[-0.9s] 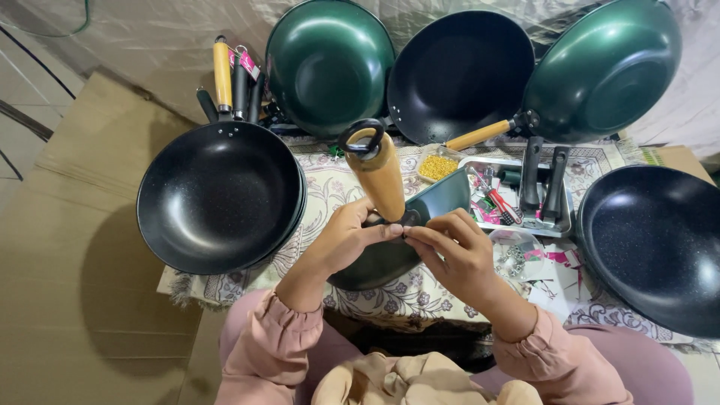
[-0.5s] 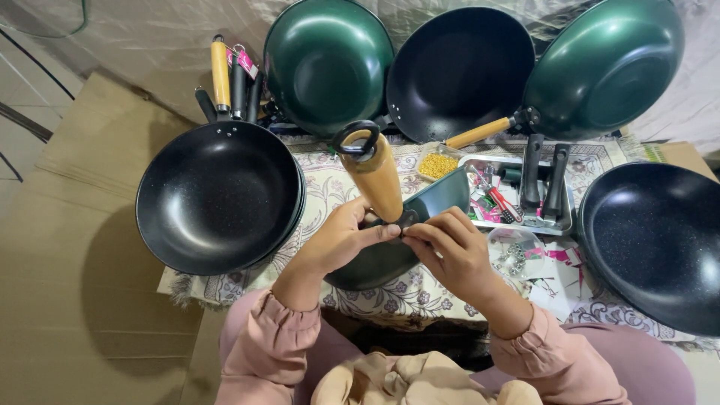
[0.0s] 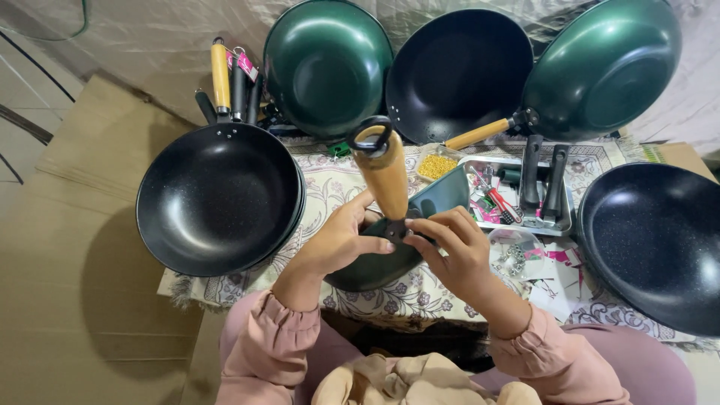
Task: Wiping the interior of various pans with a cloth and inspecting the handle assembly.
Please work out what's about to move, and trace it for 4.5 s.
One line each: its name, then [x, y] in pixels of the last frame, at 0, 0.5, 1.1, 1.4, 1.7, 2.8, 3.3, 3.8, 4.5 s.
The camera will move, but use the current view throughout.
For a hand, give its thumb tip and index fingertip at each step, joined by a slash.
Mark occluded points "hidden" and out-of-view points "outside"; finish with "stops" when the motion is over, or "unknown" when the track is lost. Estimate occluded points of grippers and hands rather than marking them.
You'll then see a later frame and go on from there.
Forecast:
green pan with wooden handle: [396, 231] [394, 230] [394, 228] [394, 229] [394, 227] [394, 228] [393, 227] [397, 223] [390, 201]
left hand: [390, 251]/[395, 199] [395, 238]/[398, 200] [395, 233]/[396, 199] [394, 232]/[395, 196] [393, 229]/[393, 192] [394, 228]/[395, 188] [395, 227]/[394, 182] [399, 222]/[392, 181] [374, 196]/[353, 153]
right hand: [408, 230]/[411, 223] [410, 227]/[405, 226] [411, 227]/[406, 225] [408, 228]/[410, 224] [410, 229]/[406, 222] [408, 226]/[410, 225] [411, 228]/[407, 225] [414, 222]/[410, 217] [516, 230]/[514, 231]

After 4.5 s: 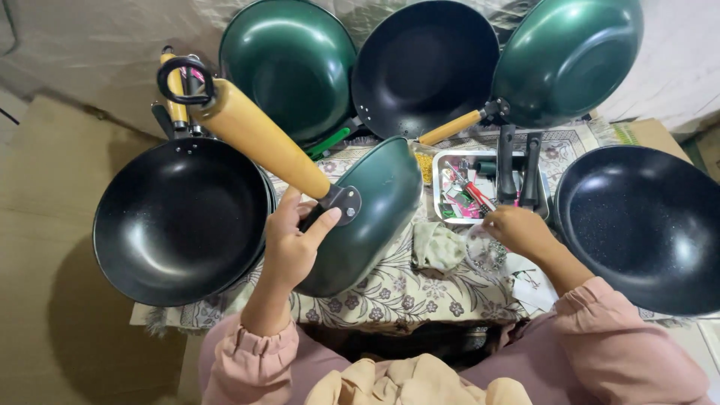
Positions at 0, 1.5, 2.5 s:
left hand: [337, 211]/[312, 168] [343, 211]/[326, 174] [339, 224]/[342, 218]
right hand: [489, 226]/[487, 226] [481, 246]/[475, 243] [493, 256]/[490, 251]

